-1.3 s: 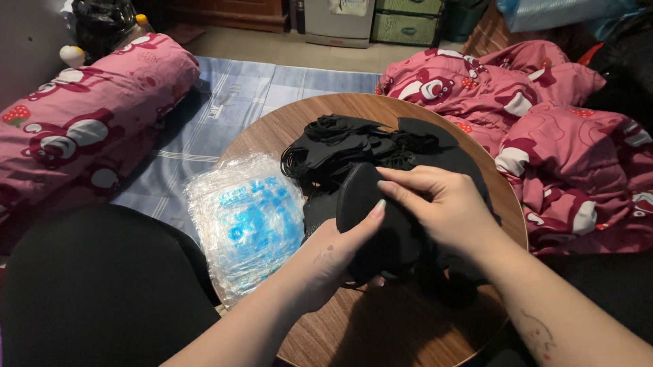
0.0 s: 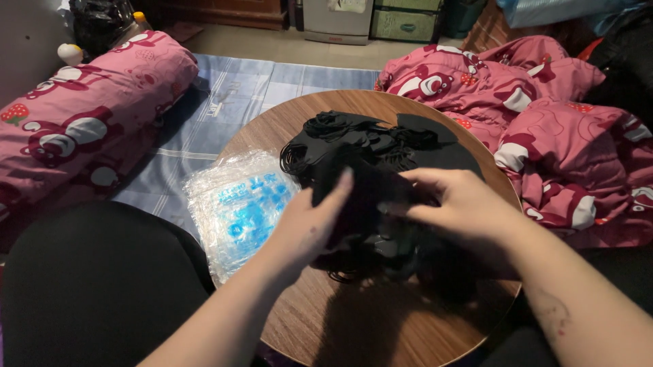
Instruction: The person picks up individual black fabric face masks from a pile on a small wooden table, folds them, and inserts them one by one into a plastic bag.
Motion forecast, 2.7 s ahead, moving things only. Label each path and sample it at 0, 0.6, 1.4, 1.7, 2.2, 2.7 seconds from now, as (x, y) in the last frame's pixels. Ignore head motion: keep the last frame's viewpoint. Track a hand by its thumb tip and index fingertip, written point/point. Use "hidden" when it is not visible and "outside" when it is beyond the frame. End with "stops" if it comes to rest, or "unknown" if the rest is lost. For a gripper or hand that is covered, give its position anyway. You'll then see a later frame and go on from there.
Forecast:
stack of black face masks: (365, 204) (373, 209) (379, 205) (378, 208) (375, 208) (381, 205)
clear plastic bag with blue print: (245, 216) (245, 216) (254, 214) (252, 208) (217, 178) (305, 158)
left hand: (351, 175)/(352, 207) (356, 172)/(362, 232) (234, 191)/(215, 206) (232, 186)/(221, 201) (200, 145)/(207, 155) (298, 160)/(316, 165)
right hand: (395, 217)/(388, 181) (384, 202)/(375, 196) (386, 192)/(383, 191) (384, 199)/(381, 196) (380, 191)/(378, 192) (405, 164)/(383, 178)

